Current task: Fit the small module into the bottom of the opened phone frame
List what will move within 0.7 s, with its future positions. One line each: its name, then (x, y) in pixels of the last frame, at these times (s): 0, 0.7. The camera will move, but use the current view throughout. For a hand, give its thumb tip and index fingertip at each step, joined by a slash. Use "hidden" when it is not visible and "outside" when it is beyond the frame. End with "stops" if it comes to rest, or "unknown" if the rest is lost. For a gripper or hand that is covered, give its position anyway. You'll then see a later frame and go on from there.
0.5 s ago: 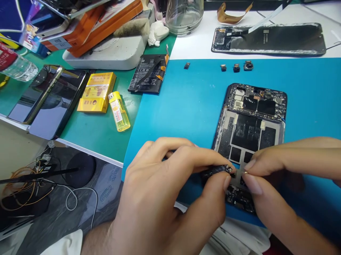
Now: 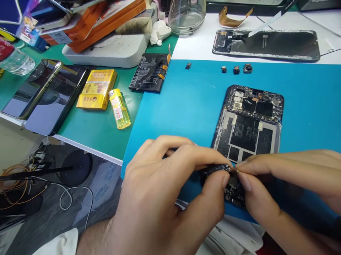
left hand: (217, 160)/(230, 163) (228, 163)/(232, 167)

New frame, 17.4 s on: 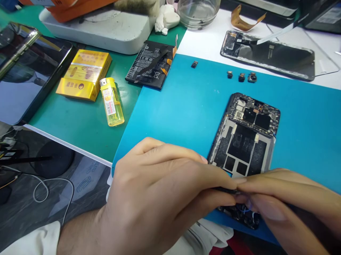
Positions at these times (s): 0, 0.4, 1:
small black phone module: (228, 191) (222, 194) (212, 199)
left hand: (260, 207)/(239, 185) (228, 213)/(233, 216) (226, 211)/(232, 194)

